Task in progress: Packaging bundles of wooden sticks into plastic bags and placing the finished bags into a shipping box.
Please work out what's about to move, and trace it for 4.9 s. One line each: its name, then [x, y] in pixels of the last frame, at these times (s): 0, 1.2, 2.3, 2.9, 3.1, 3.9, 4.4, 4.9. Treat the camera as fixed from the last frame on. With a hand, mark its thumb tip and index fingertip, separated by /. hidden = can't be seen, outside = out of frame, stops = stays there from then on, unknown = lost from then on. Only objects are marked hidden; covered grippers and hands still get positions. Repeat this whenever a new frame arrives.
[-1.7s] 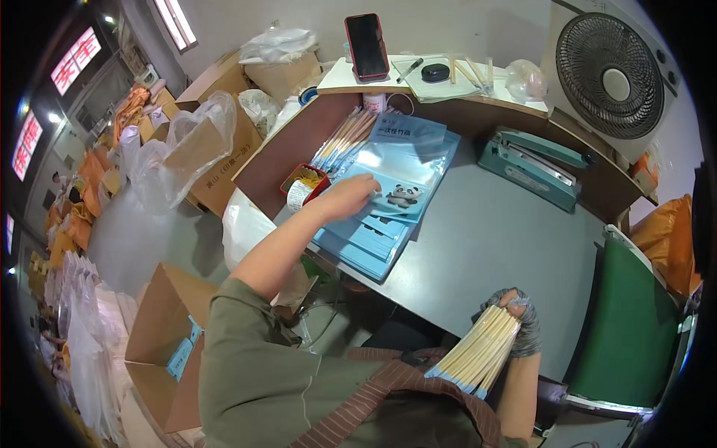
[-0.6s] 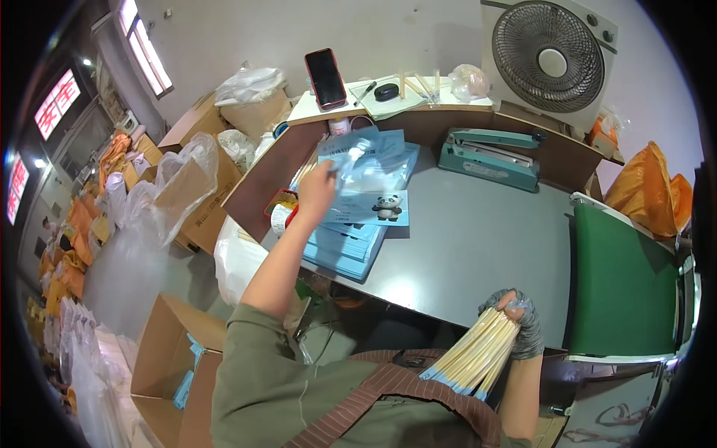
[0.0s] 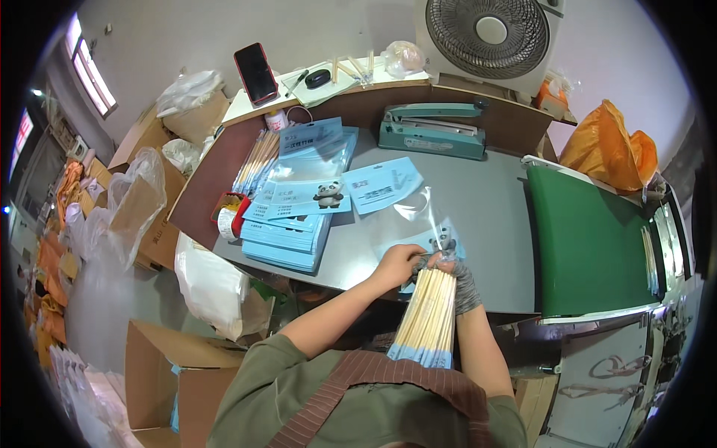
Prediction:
bundle of wrapped wooden chopsticks: [428, 314] [421, 293] [430, 208] [377, 198] stops
blue panda plastic bag: [412, 218] [428, 271] [438, 172] [380, 195] stops
left hand: [421, 258]/[423, 253] [368, 335]/[380, 308] [387, 107]/[377, 99] [320, 240]/[327, 227] [292, 221]/[297, 213] [284, 214]/[291, 203] [283, 207]/[283, 201] [270, 201]/[273, 192]
right hand: [441, 259]/[429, 262] [440, 346]/[441, 331] [514, 119]/[498, 113] [426, 282]/[422, 275] [434, 284]/[431, 277] [329, 266]/[319, 244] [297, 232]/[295, 221] [285, 224]/[293, 222]

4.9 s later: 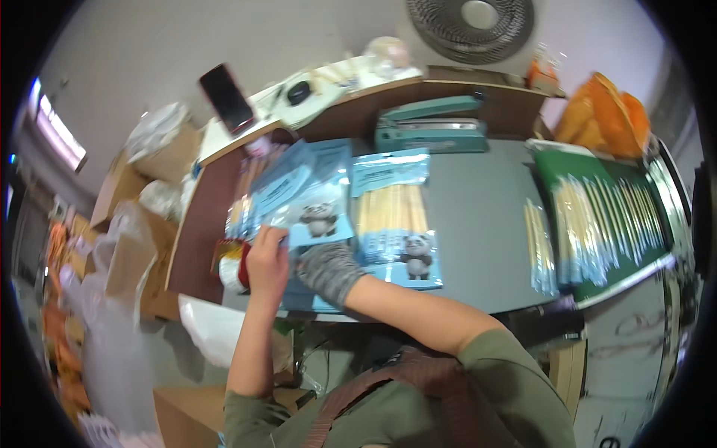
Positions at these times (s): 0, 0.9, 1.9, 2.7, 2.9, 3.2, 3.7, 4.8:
blue panda plastic bag: [300, 197] [329, 199] stops
bundle of wrapped wooden chopsticks: [541, 246] [541, 246] [541, 246] [541, 246] [541, 246] [541, 246] [541, 246] [504, 230]
left hand: [283, 244]/[285, 234] [432, 251]/[435, 217] [469, 201]/[458, 193] [502, 220]/[494, 202] [499, 216]/[491, 200] [495, 213]/[487, 198] [501, 219]/[490, 202] [511, 232]/[501, 190]
right hand: [304, 265]/[310, 259] [640, 286]/[647, 275] [642, 279]/[641, 283] [644, 276]/[641, 280] [643, 274]/[640, 278] [643, 273]/[642, 278] [644, 263]/[653, 262] [517, 276]/[521, 261]

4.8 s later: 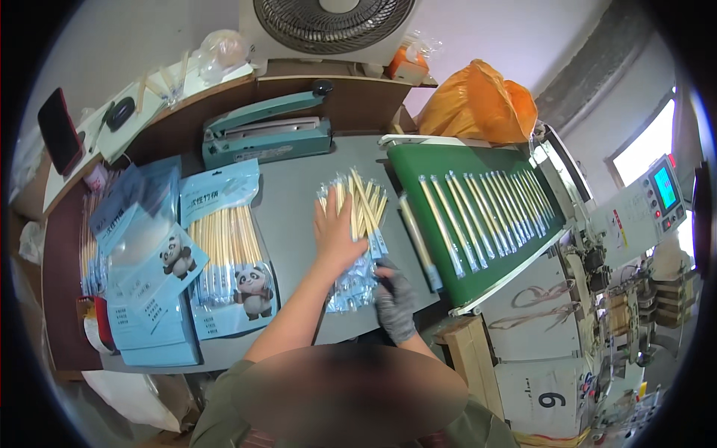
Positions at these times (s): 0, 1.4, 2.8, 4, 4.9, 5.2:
blue panda plastic bag: [146, 250] [146, 250] [146, 250] [131, 259] [128, 266] [142, 270]
bundle of wrapped wooden chopsticks: [352, 239] [342, 240] [356, 243] [339, 355] [356, 361] [358, 361]
left hand: [361, 238]/[345, 194] [358, 236]/[337, 202] [372, 273]/[340, 192] [157, 263]/[160, 280] [146, 253]/[162, 266] [176, 286]/[172, 280]
right hand: [376, 286]/[377, 270] [484, 238]/[488, 223] [365, 265]/[382, 175] [338, 297]/[329, 305] [363, 304]/[353, 313] [363, 303]/[353, 312]

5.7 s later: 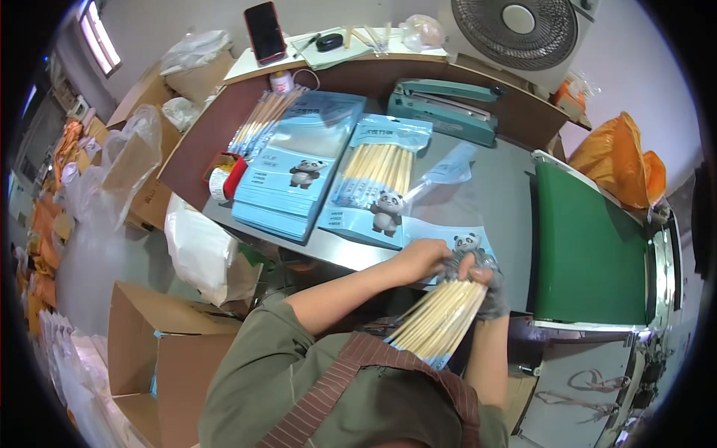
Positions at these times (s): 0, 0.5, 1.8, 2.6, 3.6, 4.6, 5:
blue panda plastic bag: [375, 180] [375, 180] [375, 180] [375, 180] [375, 180] [375, 180] [330, 236]
blue panda plastic bag: [447, 211] [444, 216] [468, 199] [481, 255] [529, 167] [371, 151] [367, 241]
bundle of wrapped wooden chopsticks: [441, 319] [422, 307] [467, 253] [453, 289] [492, 187] [384, 159] [343, 219]
left hand: [440, 260]/[441, 257] [433, 280]/[439, 273] [456, 249]/[455, 228] [405, 309]/[419, 289] [513, 147]/[498, 129] [354, 217]/[363, 201] [405, 239]/[411, 218]
right hand: [477, 271]/[463, 274] [449, 255]/[447, 244] [493, 261]/[504, 266] [469, 317]/[460, 303] [625, 179]/[611, 168] [411, 243]/[406, 225] [441, 218]/[408, 208]

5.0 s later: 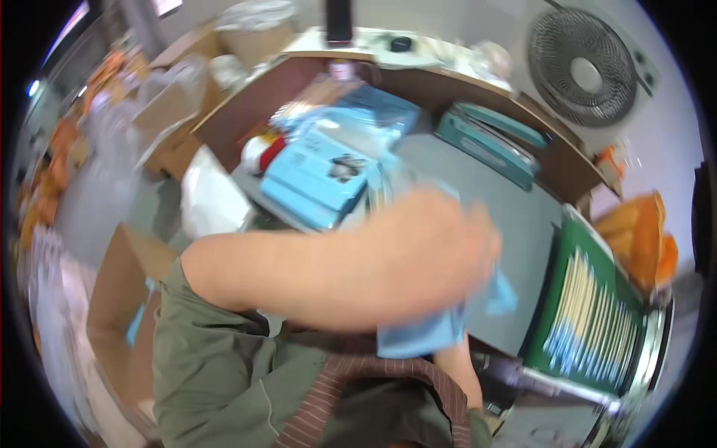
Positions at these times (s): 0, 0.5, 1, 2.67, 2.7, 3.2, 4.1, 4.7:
bundle of wrapped wooden chopsticks: hidden [278, 307] [128, 293] hidden hidden hidden hidden hidden
blue panda plastic bag: [362, 239] [269, 300] [112, 293] hidden hidden hidden hidden hidden
blue panda plastic bag: [420, 263] [289, 310] [127, 291] hidden hidden hidden hidden hidden
bundle of wrapped wooden chopsticks: [384, 224] [287, 307] [123, 287] hidden hidden hidden hidden hidden
bundle of wrapped wooden chopsticks: hidden hidden hidden [523, 293] [520, 288] [450, 227] [468, 239] [456, 223]
left hand: [448, 267]/[460, 249] [212, 318]/[208, 268] [114, 300]/[116, 288] [527, 275]/[524, 250] [524, 279]/[525, 251] [456, 230]/[460, 193] [482, 221]/[485, 196] [451, 170]/[453, 164]
right hand: [476, 253]/[444, 231] [341, 280]/[322, 269] [124, 246]/[133, 233] [495, 319]/[528, 309] [492, 314]/[527, 303] [478, 289]/[499, 275] [476, 245]/[481, 242] [494, 239]/[485, 240]

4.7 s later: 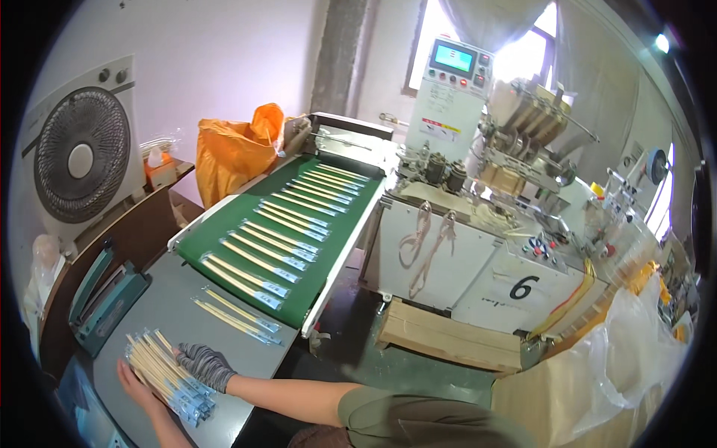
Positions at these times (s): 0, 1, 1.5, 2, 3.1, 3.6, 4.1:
bundle of wrapped wooden chopsticks: [168, 377] [182, 376] [177, 372] [191, 362] [172, 360] [165, 363] [233, 444]
left hand: [123, 364]/[119, 357] [163, 369]/[143, 350] [165, 377]/[143, 357] [179, 369]/[155, 350] [176, 350]/[124, 345] [195, 377]/[136, 335] [229, 432]/[230, 410]
right hand: [175, 350]/[181, 354] [336, 206]/[347, 192] [304, 226]/[310, 209] [209, 339]/[208, 319] [154, 342]/[150, 329] [162, 383]/[133, 313] [185, 415]/[160, 383]

